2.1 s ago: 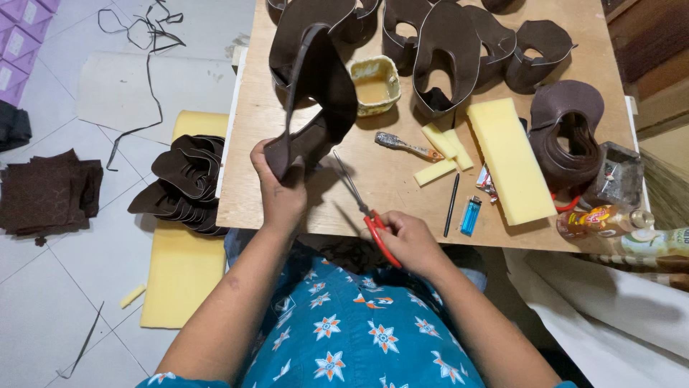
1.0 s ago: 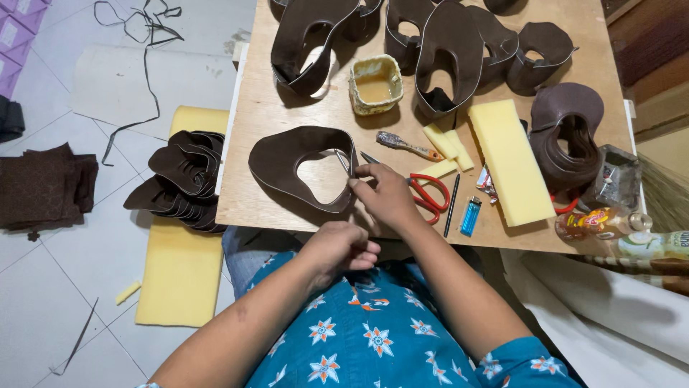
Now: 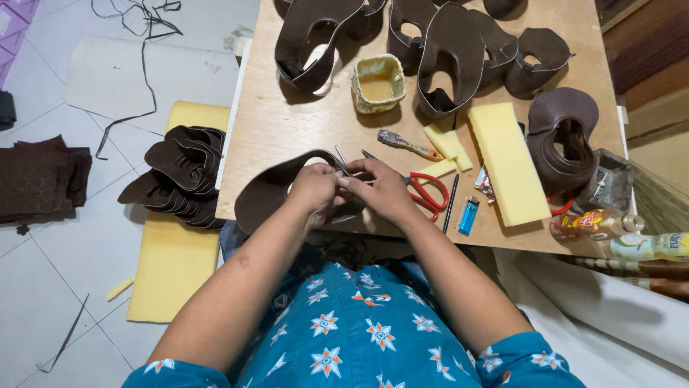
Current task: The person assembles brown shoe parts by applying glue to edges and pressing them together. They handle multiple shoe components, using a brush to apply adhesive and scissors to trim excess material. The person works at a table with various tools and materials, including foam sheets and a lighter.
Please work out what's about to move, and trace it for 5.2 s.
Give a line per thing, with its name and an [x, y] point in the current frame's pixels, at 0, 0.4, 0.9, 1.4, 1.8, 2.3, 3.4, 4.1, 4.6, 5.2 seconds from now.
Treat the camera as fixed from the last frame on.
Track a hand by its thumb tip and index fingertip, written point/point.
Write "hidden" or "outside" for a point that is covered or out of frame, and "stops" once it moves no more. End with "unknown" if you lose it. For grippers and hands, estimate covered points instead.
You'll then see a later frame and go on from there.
brown leather shoe upper: [289, 192] [289, 199] [294, 200] [332, 222] [332, 223] [343, 223] [344, 225] [347, 226] stops
left hand: [340, 174]/[342, 173] [342, 174]/[344, 180] [336, 180]/[339, 174] [314, 177]/[315, 167] [315, 185]/[325, 169] [322, 185]/[323, 175] [333, 185]/[334, 176] [344, 177]/[344, 171] [343, 181]/[342, 171] [349, 185]/[342, 172]
right hand: [350, 180]/[351, 173] [346, 170]/[350, 168] [352, 168]/[348, 157] [343, 176]/[337, 164] [336, 176]/[342, 168] [350, 184]/[355, 156] [349, 180]/[346, 169] [357, 177]/[357, 169] [355, 181]/[353, 173] [360, 183]/[363, 170]

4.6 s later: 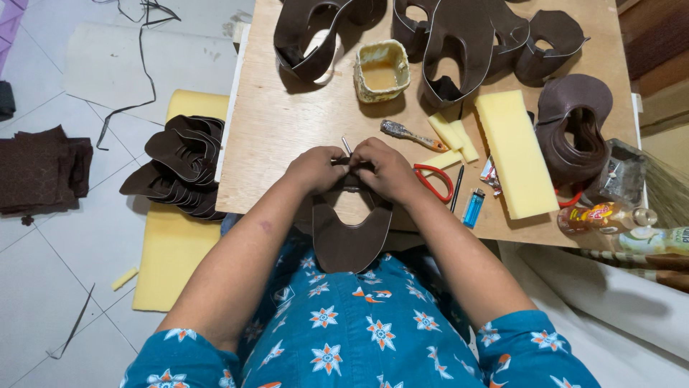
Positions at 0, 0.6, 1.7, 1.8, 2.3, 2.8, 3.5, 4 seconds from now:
brown leather shoe upper: [351, 219] [352, 218] [388, 136] [391, 126] [387, 148] [369, 150] [371, 154] [362, 156]
left hand: [345, 172]/[344, 161] [351, 176]/[345, 163] [377, 172]/[357, 143] [354, 156]/[348, 139] [343, 167]/[341, 148] [332, 162]/[319, 143] [341, 166]/[342, 156] [340, 173]/[343, 160]
right hand: [357, 173]/[355, 164] [363, 174]/[366, 161] [365, 162]/[360, 160] [364, 159]/[358, 156] [361, 169]/[356, 160] [373, 172]/[365, 164] stops

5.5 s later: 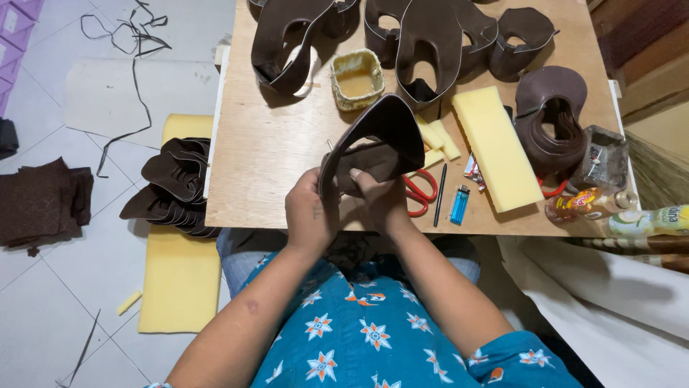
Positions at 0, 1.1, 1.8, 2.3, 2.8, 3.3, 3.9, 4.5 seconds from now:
brown leather shoe upper: [372, 145] [345, 187] [349, 172] [372, 178] [304, 126] [283, 183] [280, 197] [284, 184]
left hand: [343, 183]/[335, 179] [325, 171]/[327, 162] [311, 175]/[311, 174] [325, 176]/[321, 177] [316, 176]/[317, 176] [347, 191]/[334, 184] [341, 190]/[345, 198] [328, 178]/[320, 193]
right hand: [355, 170]/[352, 161] [345, 195]/[350, 174] [347, 191]/[338, 179] [338, 187]/[337, 181] [338, 175]/[344, 194] [354, 181]/[360, 193] [350, 189]/[351, 185] [347, 189]/[343, 177]

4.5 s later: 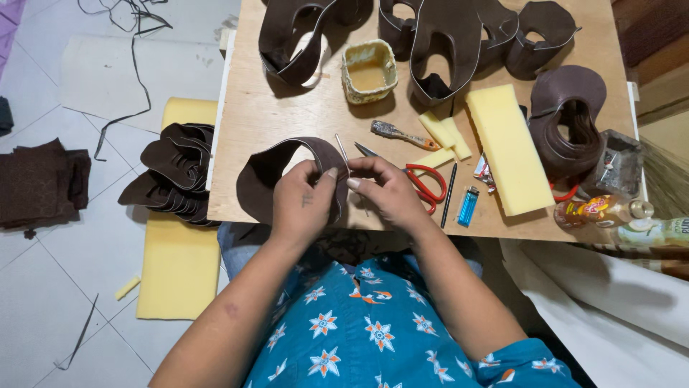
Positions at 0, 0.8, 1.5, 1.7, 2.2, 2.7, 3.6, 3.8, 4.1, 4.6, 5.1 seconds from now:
brown leather shoe upper: [289, 178] [348, 175] [383, 131] [339, 145] [286, 215] [361, 196] [343, 129] [323, 108] [331, 151] [354, 178] [339, 164]
left hand: [334, 174]/[325, 188] [338, 188]/[355, 183] [322, 182]/[307, 169] [326, 189]/[336, 183] [305, 207]/[319, 199] [353, 184]/[351, 180] [315, 170]/[314, 146] [315, 159]/[314, 158] [308, 145]/[326, 138] [341, 161]/[361, 162] [327, 172]/[349, 174]
right hand: [353, 185]/[349, 172] [354, 233]/[343, 188] [373, 189]/[371, 159] [346, 228]/[336, 210] [352, 205]/[356, 184] [358, 171]/[353, 175] [358, 170]/[372, 147] [355, 200]/[367, 158] [366, 194]/[364, 170] [373, 209]/[370, 198] [376, 230]/[373, 179]

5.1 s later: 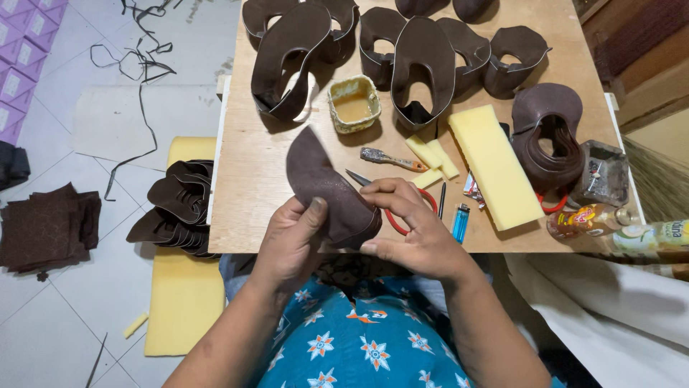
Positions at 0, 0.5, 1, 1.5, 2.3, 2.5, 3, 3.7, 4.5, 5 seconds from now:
brown leather shoe upper: [329, 192] [322, 194] [320, 196] [363, 224] [387, 232] [374, 224] [354, 222] [361, 217] [349, 229] [322, 237]
left hand: [318, 200]/[340, 200] [317, 215]/[326, 227] [325, 228]/[328, 230] [329, 199]/[354, 204] [341, 226]/[356, 210] [324, 205]/[335, 191] [345, 164]/[359, 164] [330, 177]/[353, 161] [317, 176]/[312, 177] [258, 209]/[266, 201]
right hand: [369, 253]/[364, 204] [351, 240]/[356, 200] [344, 244]/[353, 199] [387, 241]/[414, 226] [416, 244]/[450, 228] [403, 264]/[443, 226] [402, 230]/[398, 194] [395, 231]/[388, 222] [389, 240]/[380, 230] [380, 238]/[376, 222]

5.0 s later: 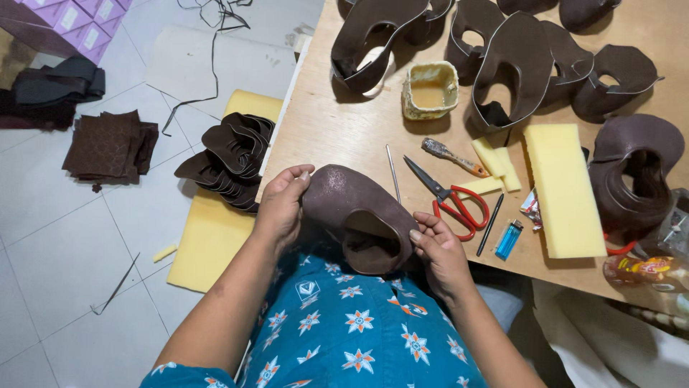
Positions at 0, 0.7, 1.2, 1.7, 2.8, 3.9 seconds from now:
brown leather shoe upper: [358, 218] [360, 222] [373, 224] [348, 223] [180, 190] [201, 251]
left hand: [305, 175]/[313, 168] [310, 166]/[318, 157] [327, 174]/[340, 173] [271, 176]/[312, 184] [197, 229]/[181, 230] [227, 251]/[242, 261]
right hand: [416, 234]/[415, 217] [410, 252]/[399, 239] [424, 261]/[418, 247] [408, 236]/[401, 224] [353, 224]/[350, 172] [362, 236]/[350, 179]

